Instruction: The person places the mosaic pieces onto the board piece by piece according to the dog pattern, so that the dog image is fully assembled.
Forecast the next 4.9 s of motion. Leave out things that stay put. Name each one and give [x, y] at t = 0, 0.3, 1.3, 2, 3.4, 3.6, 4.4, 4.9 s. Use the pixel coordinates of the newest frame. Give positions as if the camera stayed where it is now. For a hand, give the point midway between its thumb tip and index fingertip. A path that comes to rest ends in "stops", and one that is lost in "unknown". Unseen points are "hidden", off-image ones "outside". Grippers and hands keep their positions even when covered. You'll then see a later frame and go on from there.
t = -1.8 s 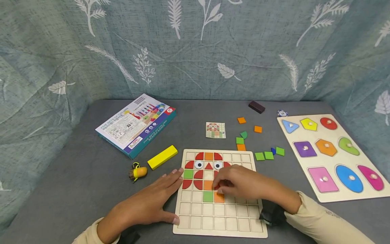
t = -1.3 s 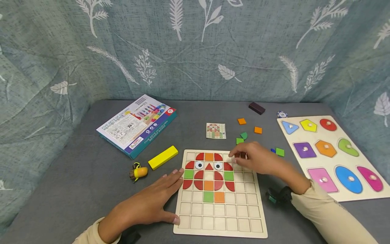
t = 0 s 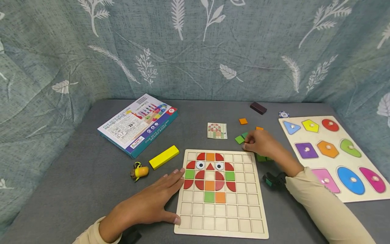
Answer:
orange square tile: [246, 147] [251, 148] [257, 148] [258, 147] [233, 182] [233, 190] [232, 198] [232, 198]
right hand: [236, 146] [241, 144] [246, 147] [247, 143] [224, 177] [223, 184] [221, 192] [223, 191]

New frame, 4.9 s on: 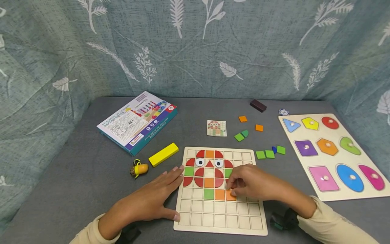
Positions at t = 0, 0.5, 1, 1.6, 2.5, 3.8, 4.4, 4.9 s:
teal quarter-circle tile: [245, 134] [245, 134] [245, 134] [245, 133] [251, 134] [245, 169] [242, 187] [241, 196]
right hand: [222, 188] [231, 160] [239, 137] [238, 131] [242, 133] [236, 165] [232, 183] [230, 192]

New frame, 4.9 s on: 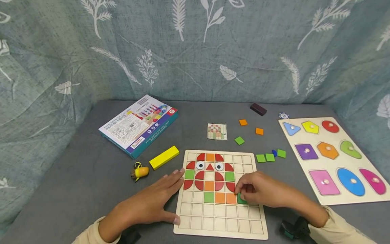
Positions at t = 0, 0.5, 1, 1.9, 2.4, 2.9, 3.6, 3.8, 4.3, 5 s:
blue half-circle tile: [275, 153] [275, 153] [275, 153] [275, 153] [274, 152] [274, 152] [275, 153] [276, 154] [272, 155] [267, 157]
right hand: [230, 194] [229, 191] [238, 174] [264, 149] [262, 149] [262, 152] [263, 153] [264, 155] [263, 154] [255, 157]

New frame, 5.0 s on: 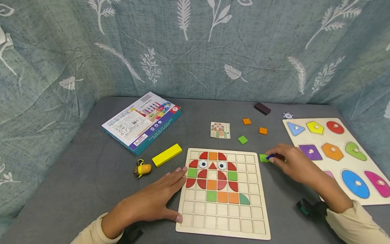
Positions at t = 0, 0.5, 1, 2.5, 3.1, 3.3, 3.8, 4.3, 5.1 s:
blue half-circle tile: [270, 157] [263, 169] [256, 186] [254, 202] stops
right hand: [258, 157] [252, 168] [246, 184] [244, 196] [248, 171] [249, 161] [245, 142] [234, 139] [233, 141]

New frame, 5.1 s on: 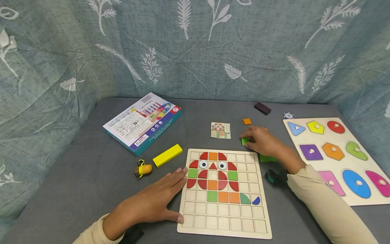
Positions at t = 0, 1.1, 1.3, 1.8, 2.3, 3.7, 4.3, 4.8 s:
green square tile: [245, 142] [222, 168] [218, 175] [212, 194] [211, 207] stops
right hand: [234, 141] [213, 164] [209, 171] [203, 189] [201, 203] [208, 193] [226, 154] [243, 135]

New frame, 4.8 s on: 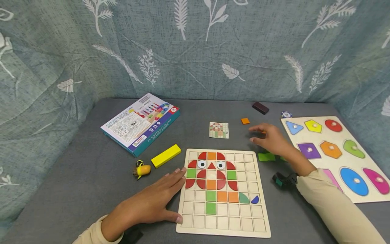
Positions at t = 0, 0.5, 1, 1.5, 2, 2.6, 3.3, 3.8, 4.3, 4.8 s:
orange square tile: hidden [262, 130] [261, 130] [261, 130] [256, 135] [240, 149] [226, 175] [223, 196] [223, 205] [223, 207]
right hand: [241, 135] [248, 129] [249, 128] [249, 130] [244, 132] [230, 146] [215, 171] [212, 191] [212, 200] [212, 201]

